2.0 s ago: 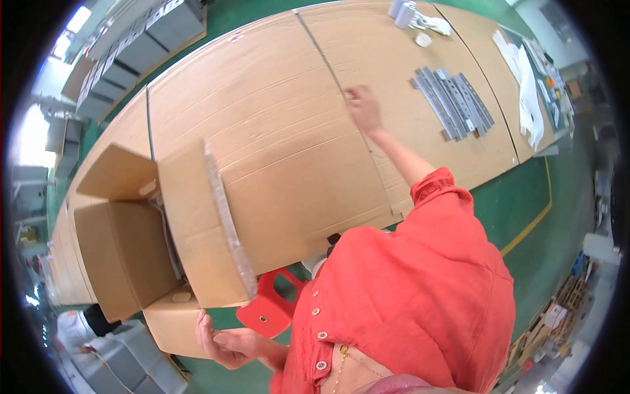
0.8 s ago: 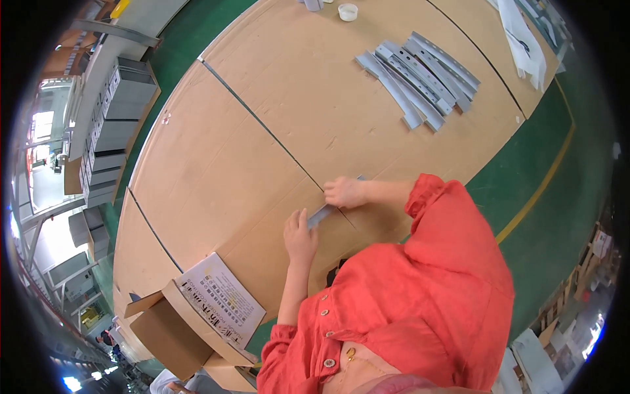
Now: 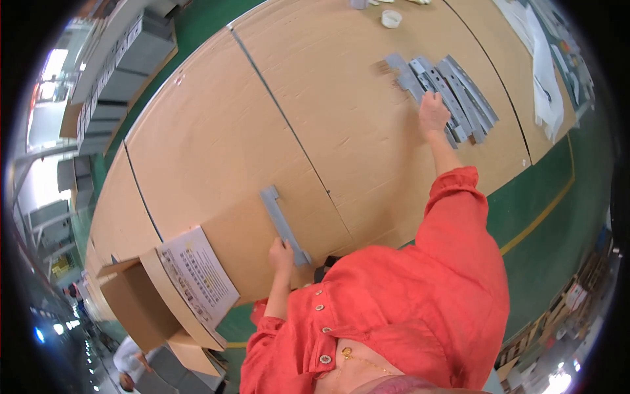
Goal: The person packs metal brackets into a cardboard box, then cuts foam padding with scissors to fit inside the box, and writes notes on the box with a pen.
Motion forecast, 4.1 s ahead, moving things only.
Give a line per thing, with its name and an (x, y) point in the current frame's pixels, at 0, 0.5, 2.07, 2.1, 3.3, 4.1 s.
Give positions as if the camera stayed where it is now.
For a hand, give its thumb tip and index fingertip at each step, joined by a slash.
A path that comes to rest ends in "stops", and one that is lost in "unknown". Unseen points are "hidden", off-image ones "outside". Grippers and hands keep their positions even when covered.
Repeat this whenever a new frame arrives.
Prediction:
grey metal bracket: (283, 226) (261, 245) (291, 223) (290, 222) (123, 282) (204, 276)
grey metal bracket: (417, 93) (306, 251) (297, 214) (295, 214) (112, 278) (210, 275)
left hand: (286, 238)/(283, 242) (295, 250)/(334, 241) (292, 243)/(312, 234) (290, 244)/(310, 234) (204, 351)/(198, 348) (206, 350)/(202, 348)
right hand: (426, 98)/(430, 101) (325, 212)/(321, 217) (286, 205)/(299, 187) (286, 207)/(298, 188) (124, 273)/(110, 281) (205, 255)/(200, 265)

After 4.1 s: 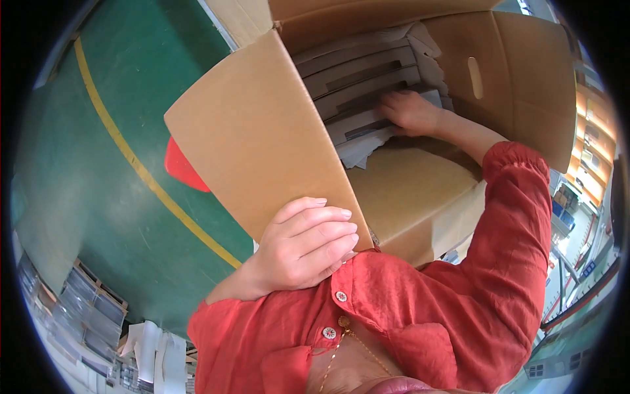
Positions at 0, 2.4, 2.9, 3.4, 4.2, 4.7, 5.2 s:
grey metal bracket: hidden hidden (444, 276) (444, 276) (427, 250) (410, 227) (384, 179)
left hand: (347, 246)/(351, 238) (434, 316)/(439, 319) (459, 305)/(462, 306) (465, 275)/(469, 277) (455, 258)/(459, 259) (421, 231)/(429, 229) (378, 191)/(376, 187)
right hand: (400, 128)/(380, 106) outside unknown

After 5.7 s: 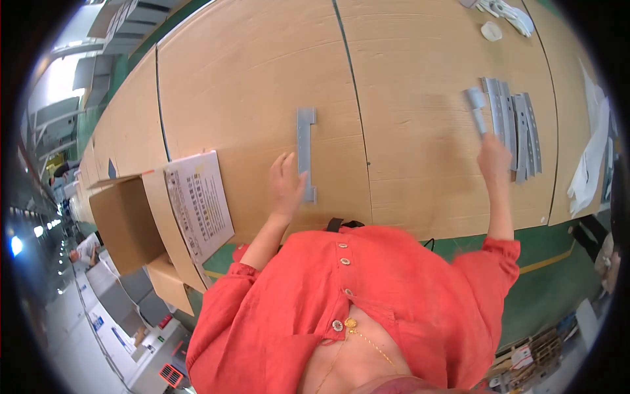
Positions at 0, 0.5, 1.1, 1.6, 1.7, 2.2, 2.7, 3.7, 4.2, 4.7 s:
grey metal bracket: (304, 154) (304, 154) (304, 154) (312, 152) (313, 152) (312, 151) (335, 142) (187, 209) (216, 197) (230, 194)
grey metal bracket: (482, 128) (336, 192) (322, 169) (318, 154) (320, 153) (319, 146) (340, 141) (187, 214) (221, 197) (237, 193)
left hand: (308, 174)/(296, 155) (343, 212)/(343, 206) (336, 197)/(332, 191) (298, 192)/(312, 197) (303, 190)/(318, 200) (332, 197)/(340, 197) (267, 268)/(267, 262) (188, 315)/(184, 307) (194, 308)/(189, 303) (198, 306)/(190, 301)
right hand: (487, 145)/(485, 142) (350, 187)/(349, 178) (320, 166)/(332, 156) (323, 140)/(339, 129) (322, 142)/(338, 128) (316, 154)/(336, 138) (332, 138)/(338, 134) (176, 198)/(175, 204) (212, 188)/(209, 193) (228, 181)/(219, 188)

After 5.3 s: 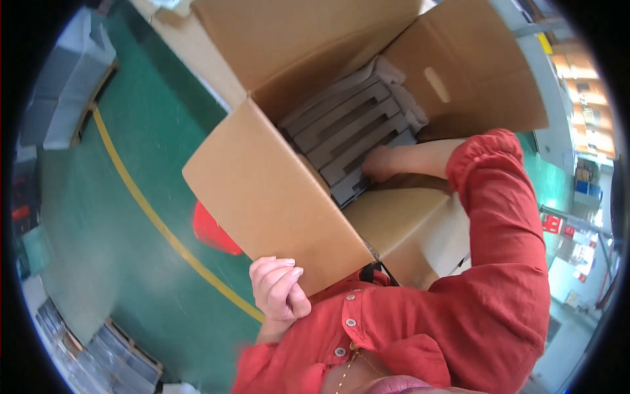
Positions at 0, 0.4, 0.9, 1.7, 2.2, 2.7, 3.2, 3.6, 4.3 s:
grey metal bracket: (362, 171) (374, 163) hidden hidden hidden hidden hidden hidden hidden
grey metal bracket: (370, 180) (382, 175) hidden hidden hidden hidden hidden hidden hidden
white foam sheet stack: (489, 330) (489, 330) (489, 330) (489, 330) (489, 330) (488, 333) (485, 338) (478, 341) (474, 341)
blue-handled scissors: hidden hidden (478, 338) (478, 338) (478, 338) (478, 336) (474, 324) (468, 327) (458, 358)
left hand: (295, 281)/(300, 273) (261, 311)/(257, 302) (429, 351)/(441, 352) (455, 349)/(459, 349) (471, 340)/(472, 329) (463, 330)/(464, 315) (459, 329)/(460, 323) (454, 322)/(455, 316) (474, 329)/(485, 314)
right hand: (375, 182)/(375, 176) (369, 142)/(374, 127) (386, 341)/(390, 341) (397, 357)/(399, 354) (431, 366)/(433, 364) (471, 340)/(472, 338) (469, 327)/(471, 326) (463, 329)/(464, 328) (456, 351)/(454, 355)

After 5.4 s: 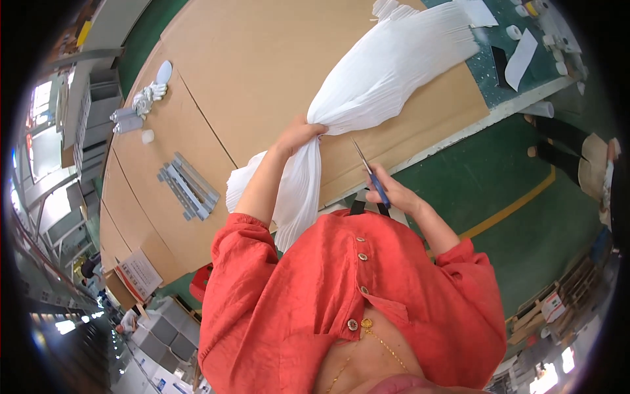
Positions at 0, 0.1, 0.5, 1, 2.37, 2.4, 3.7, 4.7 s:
white foam sheet stack: (359, 98) (359, 98) (347, 105) (347, 111) (349, 145) (351, 147) (374, 132) (363, 91)
cut bundle of white foam strips: hidden hidden hidden hidden hidden hidden (260, 203) (226, 173)
blue-handled scissors: (372, 175) (363, 167) (344, 165) (337, 169) (327, 193) (324, 191) (346, 184) (343, 97)
left hand: (326, 127)/(327, 125) (324, 132)/(325, 131) (312, 141)/(312, 142) (317, 169)/(317, 168) (281, 186)/(288, 167) (279, 182)/(287, 162) (288, 182)/(311, 110) (292, 157)/(308, 121)
right hand: (367, 197)/(366, 170) (358, 189)/(359, 162) (342, 184)/(340, 166) (334, 182)/(333, 169) (325, 205)/(327, 201) (326, 203)/(326, 201) (342, 179)/(331, 163) (352, 108)/(357, 92)

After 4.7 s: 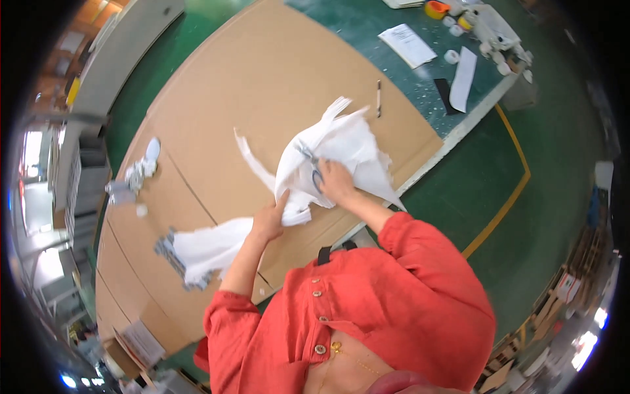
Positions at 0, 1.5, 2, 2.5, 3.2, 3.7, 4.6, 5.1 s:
cut bundle of white foam strips: (222, 244) (276, 355) (278, 393) outside outside (175, 385) (160, 379) (161, 380)
blue-handled scissors: (314, 165) (330, 163) hidden hidden hidden hidden hidden hidden
pen: (379, 98) (351, 84) (206, 306) (181, 345) (163, 370) (121, 356) (141, 370) (142, 370)
left hand: (277, 225)/(287, 191) (266, 348)/(258, 339) (265, 393)/(263, 389) outside outside (170, 387)/(170, 386) (154, 378)/(153, 374) (155, 378)/(154, 373)
right hand: (323, 174)/(325, 159) (355, 88)/(361, 80) (193, 308)/(194, 302) (182, 351)/(183, 350) (167, 375)/(169, 374) (117, 353)/(118, 353) (146, 376)/(146, 374) (148, 376)/(147, 375)

